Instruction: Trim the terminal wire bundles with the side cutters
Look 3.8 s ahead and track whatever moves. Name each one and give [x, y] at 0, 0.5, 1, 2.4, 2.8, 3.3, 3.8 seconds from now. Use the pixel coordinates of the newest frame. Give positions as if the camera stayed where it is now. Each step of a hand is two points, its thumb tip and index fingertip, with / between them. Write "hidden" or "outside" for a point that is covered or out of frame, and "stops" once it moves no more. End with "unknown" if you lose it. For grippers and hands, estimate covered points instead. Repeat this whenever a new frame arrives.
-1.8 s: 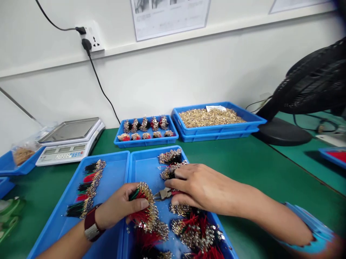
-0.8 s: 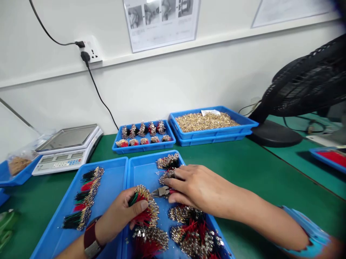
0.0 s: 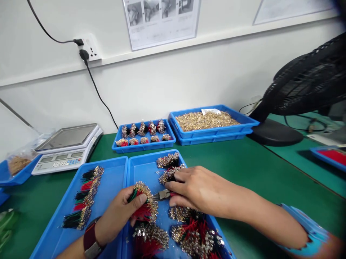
red and green terminal wire bundle: [144, 202] [143, 210] [144, 212] [143, 207] [143, 215] [144, 210] [143, 213]
left hand: [148, 195]/[146, 205] [150, 203]/[149, 207] [150, 203]/[149, 212] [149, 199]/[147, 209] [150, 209]/[150, 211] [150, 203]/[147, 214] [148, 206]/[150, 204]
right hand: [169, 205]/[174, 195] [168, 206]/[168, 191] [169, 212]/[169, 196] [170, 211]/[172, 198] [170, 211]/[170, 198] [171, 212]/[175, 200] [169, 206]/[171, 191]

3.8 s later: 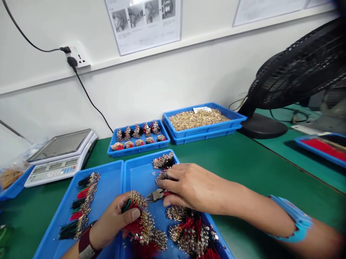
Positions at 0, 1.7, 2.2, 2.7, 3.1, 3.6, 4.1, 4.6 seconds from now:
red-handled side cutters: [158, 194] hidden hidden [155, 203] [160, 194] [158, 194] [159, 201] [160, 197]
left hand: [141, 208]/[145, 206] [143, 199]/[143, 208] unknown

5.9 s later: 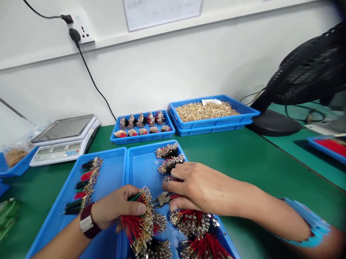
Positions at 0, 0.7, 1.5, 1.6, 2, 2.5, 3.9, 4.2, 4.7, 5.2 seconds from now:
red-handled side cutters: [164, 198] [164, 190] [164, 186] [165, 188] [165, 186] [164, 192] [163, 181] [164, 189] [164, 181] [164, 181]
red and green terminal wire bundle: [138, 218] [144, 201] [144, 200] [144, 201] [143, 202] [142, 211] [144, 201] [144, 197] [143, 200] [144, 200]
left hand: [149, 207]/[148, 214] [152, 190]/[150, 198] [150, 190]/[148, 200] [150, 190]/[148, 201] [149, 191]/[149, 195] [149, 203]/[153, 201] [151, 190]/[151, 192] [149, 183]/[148, 191] [150, 188]/[150, 187] [151, 188]/[151, 187]
right hand: [169, 211]/[172, 193] [169, 203]/[175, 189] [167, 198]/[172, 186] [168, 199]/[175, 187] [169, 199]/[174, 186] [169, 204]/[171, 187] [165, 192]/[168, 178] [168, 199]/[175, 188] [167, 192]/[168, 176] [167, 192]/[167, 176]

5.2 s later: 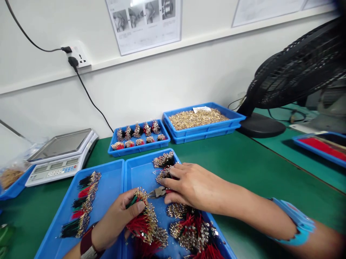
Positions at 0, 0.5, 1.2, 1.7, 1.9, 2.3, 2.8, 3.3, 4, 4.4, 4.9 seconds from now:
red-handled side cutters: [161, 191] [161, 195] [162, 196] [162, 198] [162, 198] [162, 204] [161, 203] [162, 199] [162, 204] [161, 191] [160, 193]
red and green terminal wire bundle: [142, 214] [143, 209] [142, 219] [142, 211] [141, 216] [140, 223] [139, 221] [138, 222] [141, 221] [141, 213] [140, 215]
left hand: [148, 200]/[149, 199] [147, 196]/[149, 202] [147, 207]/[149, 209] [147, 201]/[147, 207] [147, 205]/[148, 212] [147, 213]/[149, 219] [146, 208]/[150, 208] [145, 211]/[148, 211] [147, 209]/[150, 212] [145, 201]/[149, 200] [144, 197]/[149, 201]
right hand: [163, 203]/[164, 186] [165, 207]/[171, 195] [166, 209]/[170, 194] [167, 211]/[173, 197] [166, 212]/[172, 196] [166, 217]/[169, 199] [167, 216]/[171, 200] [166, 212]/[169, 195] [167, 215]/[172, 200] [165, 204]/[167, 188] [164, 204]/[168, 190]

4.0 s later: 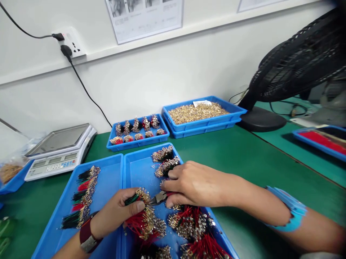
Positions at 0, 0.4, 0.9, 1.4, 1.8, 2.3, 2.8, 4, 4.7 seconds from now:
red-handled side cutters: [161, 196] [160, 184] [159, 186] [159, 185] [160, 184] [160, 189] [160, 185] stops
red and green terminal wire bundle: [139, 213] [140, 205] [139, 207] [140, 204] [141, 205] [140, 208] [138, 207] [140, 209] [140, 206]
left hand: [146, 202]/[149, 204] [144, 194]/[148, 193] [143, 190]/[147, 193] [145, 189]/[147, 197] [146, 192]/[147, 199] [144, 193]/[145, 203] [141, 193]/[146, 193] [146, 194]/[147, 204] [143, 190]/[146, 198]
right hand: [165, 207]/[170, 193] [164, 196]/[166, 181] [163, 197]/[166, 184] [163, 197]/[169, 183] [162, 195]/[164, 180] [164, 200]/[168, 186] [163, 198]/[168, 183] [162, 198]/[163, 181] [163, 196]/[167, 182]

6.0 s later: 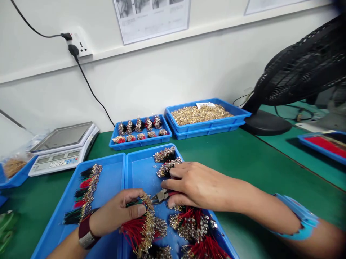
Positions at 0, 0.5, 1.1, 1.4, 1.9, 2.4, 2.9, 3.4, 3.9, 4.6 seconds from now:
red-handled side cutters: [163, 195] [162, 193] [163, 190] [162, 186] [163, 192] [162, 197] [162, 194] [162, 198] [162, 197] [160, 202]
red and green terminal wire bundle: [139, 222] [141, 216] [139, 219] [142, 208] [143, 216] [143, 222] [142, 221] [141, 227] [140, 226] [136, 233]
left hand: [149, 206]/[151, 210] [148, 201]/[151, 205] [147, 202]/[152, 208] [148, 191]/[148, 203] [149, 197]/[149, 210] [151, 203]/[145, 216] [150, 203]/[151, 213] [150, 207]/[150, 222] [149, 205]/[152, 214] [148, 216]/[154, 226]
right hand: [167, 207]/[169, 191] [168, 205]/[171, 191] [168, 203]/[172, 188] [166, 199]/[171, 184] [167, 205]/[173, 191] [166, 208]/[172, 193] [167, 207]/[172, 192] [166, 209]/[170, 193] [167, 211]/[169, 193] [166, 217]/[168, 197]

